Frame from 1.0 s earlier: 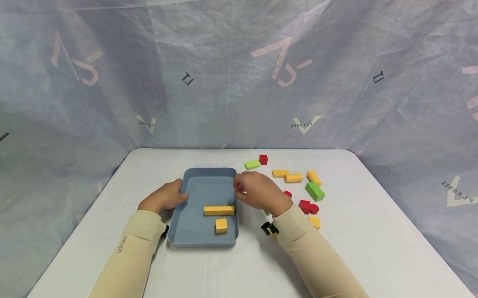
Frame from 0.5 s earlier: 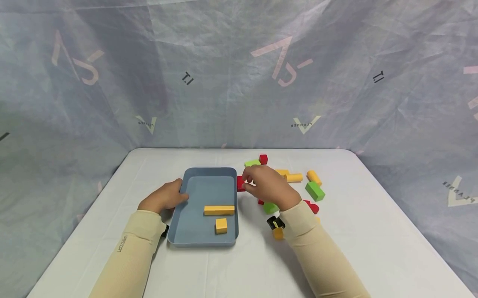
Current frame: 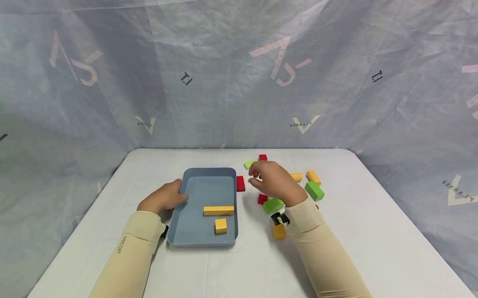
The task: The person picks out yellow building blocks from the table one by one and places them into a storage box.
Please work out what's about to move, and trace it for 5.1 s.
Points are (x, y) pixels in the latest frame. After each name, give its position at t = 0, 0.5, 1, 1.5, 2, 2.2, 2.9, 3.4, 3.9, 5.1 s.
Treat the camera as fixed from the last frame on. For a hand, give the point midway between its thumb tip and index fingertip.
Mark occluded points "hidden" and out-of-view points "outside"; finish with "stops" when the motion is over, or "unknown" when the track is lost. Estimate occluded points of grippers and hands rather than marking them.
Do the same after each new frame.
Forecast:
right hand: (249, 180) (256, 177) (261, 174) (266, 173) (270, 174) (272, 175) (274, 174) (276, 175) (279, 176) (283, 175)

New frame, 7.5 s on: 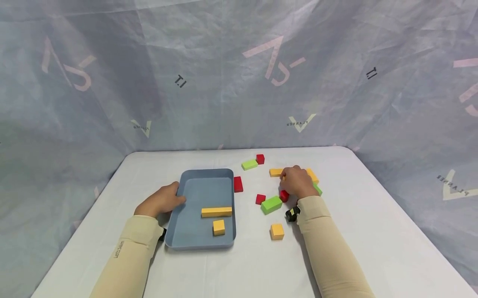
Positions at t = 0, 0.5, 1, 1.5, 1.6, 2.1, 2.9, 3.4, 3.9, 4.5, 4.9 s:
yellow cylinder block: (283, 178) (284, 176) (280, 170) (277, 165) (277, 165) (275, 163) (267, 161) (260, 160) (244, 166) (237, 170) (232, 174)
right hand: (283, 182) (283, 179) (278, 172) (272, 168) (272, 168) (269, 166) (261, 163) (252, 163) (237, 170) (230, 175) (225, 180)

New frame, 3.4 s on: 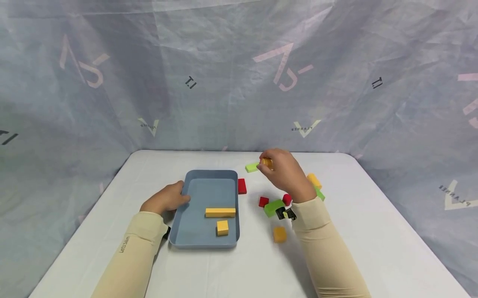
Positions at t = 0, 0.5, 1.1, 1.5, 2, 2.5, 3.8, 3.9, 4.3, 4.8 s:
yellow cylinder block: (267, 162) (250, 168) (243, 172) (238, 175) (232, 182) (226, 191) (225, 206) (225, 208) (223, 214) (223, 214)
right hand: (259, 165) (244, 171) (237, 176) (232, 181) (226, 187) (222, 195) (222, 216) stops

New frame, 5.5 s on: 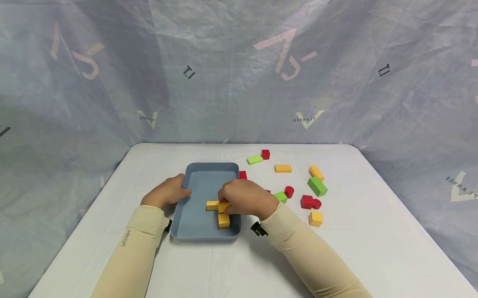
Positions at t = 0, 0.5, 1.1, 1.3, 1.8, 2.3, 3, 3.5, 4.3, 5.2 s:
right hand: (224, 211) (225, 211) (224, 208) (225, 206) (227, 202) (231, 198) (238, 190) (244, 186) (251, 178) (261, 174)

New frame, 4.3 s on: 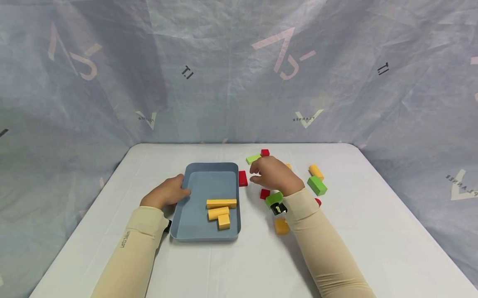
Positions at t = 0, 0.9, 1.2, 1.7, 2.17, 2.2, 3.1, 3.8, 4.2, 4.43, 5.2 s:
flat yellow rectangular block: (288, 166) (288, 166) (288, 166) (288, 166) (288, 166) (288, 166) (278, 168) (279, 170) stops
right hand: (251, 178) (261, 174) (263, 172) (270, 171) (273, 171) (273, 171) (276, 173) stops

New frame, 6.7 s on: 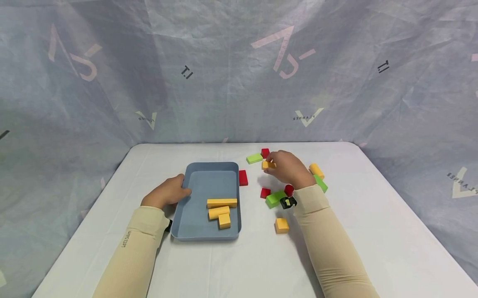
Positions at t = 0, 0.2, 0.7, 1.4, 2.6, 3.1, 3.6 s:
flat yellow rectangular block: (268, 165) (266, 165) (262, 166) (256, 167) (248, 172) (246, 174) (244, 176)
right hand: (266, 168) (264, 169) (260, 171) (256, 172) (250, 177) (246, 180) (243, 181)

